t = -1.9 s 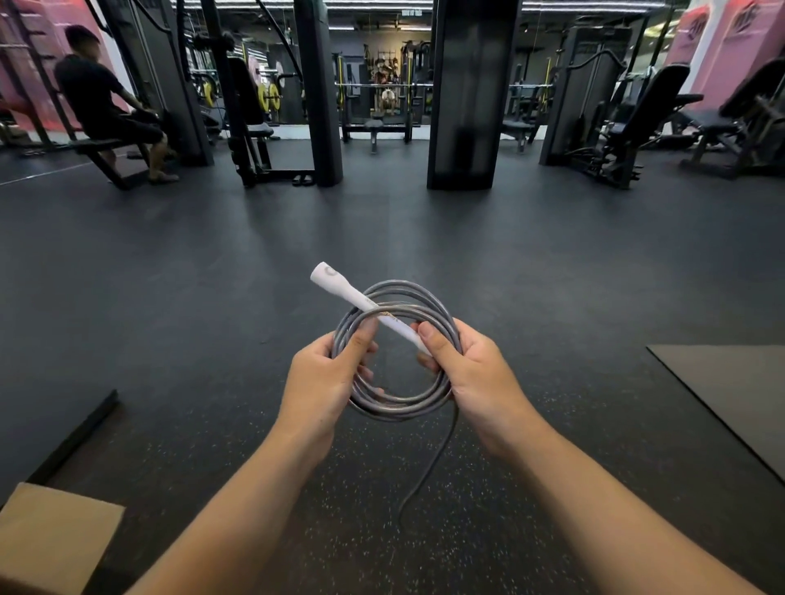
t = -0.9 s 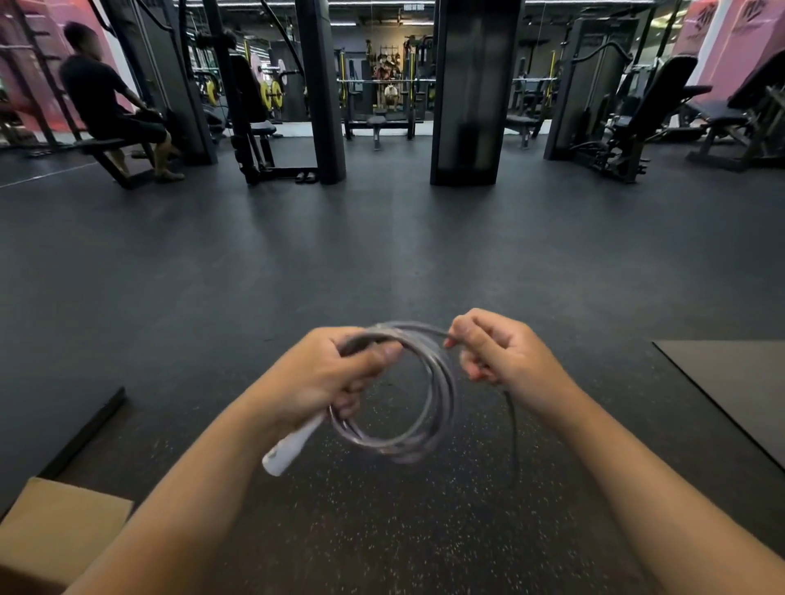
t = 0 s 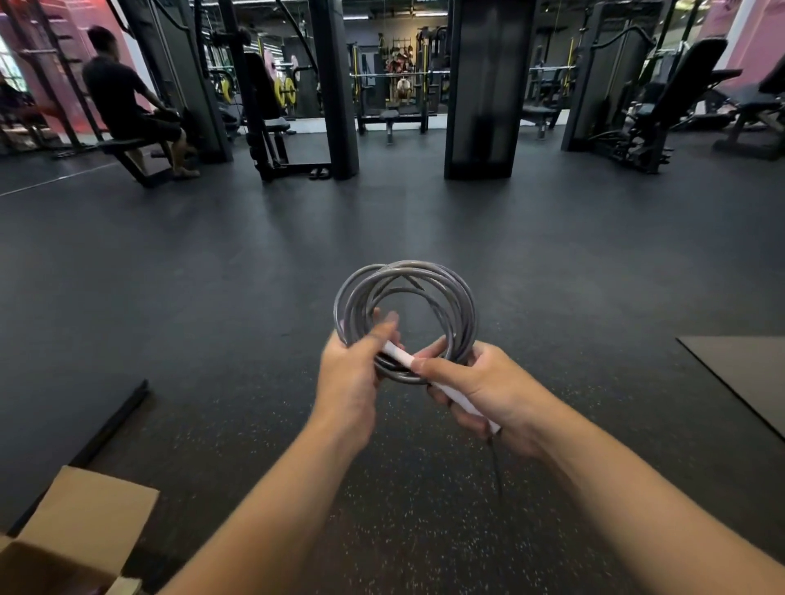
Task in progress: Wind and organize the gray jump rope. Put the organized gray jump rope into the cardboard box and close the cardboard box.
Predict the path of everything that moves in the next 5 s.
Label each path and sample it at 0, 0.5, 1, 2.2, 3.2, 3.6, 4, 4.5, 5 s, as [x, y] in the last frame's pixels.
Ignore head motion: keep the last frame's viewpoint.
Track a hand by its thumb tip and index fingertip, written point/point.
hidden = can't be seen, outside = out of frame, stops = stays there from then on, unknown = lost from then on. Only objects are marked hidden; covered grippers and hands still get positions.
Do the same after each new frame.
gray jump rope with white handle: [405, 321] [420, 443] [423, 430] [455, 444] [216, 383] outside outside outside outside
left hand: [395, 316]/[387, 319] [453, 457]/[454, 395] [452, 411]/[451, 381] [452, 440]/[451, 427] [204, 383]/[205, 356] outside outside outside outside
right hand: [415, 362]/[417, 366] [447, 449]/[455, 434] [486, 304]/[472, 366] [427, 408]/[432, 394] [257, 364]/[252, 361] outside outside outside outside

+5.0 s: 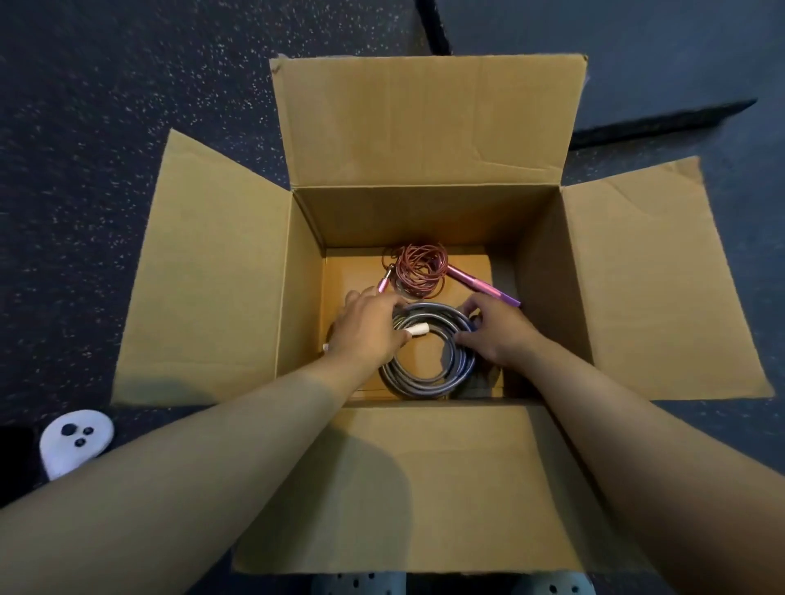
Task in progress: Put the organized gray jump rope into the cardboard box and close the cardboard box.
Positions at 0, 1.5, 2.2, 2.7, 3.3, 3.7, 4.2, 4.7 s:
brown cardboard box: [424, 313] [429, 336] [439, 329] [431, 319] [431, 320] [446, 329] [439, 344] [436, 335]
left hand: [411, 333]/[405, 299] [228, 262]/[149, 191] [385, 267]/[377, 231] [395, 297]/[371, 231] [391, 307]/[366, 243] [404, 108]/[353, 24] [409, 94]/[368, 62] [412, 253]/[409, 236]
right hand: [455, 338]/[458, 324] [603, 300]/[660, 274] [483, 272]/[495, 241] [487, 306]/[488, 243] [485, 315]/[485, 254] [454, 353]/[439, 265] [489, 545]/[432, 416] [480, 323]/[488, 241]

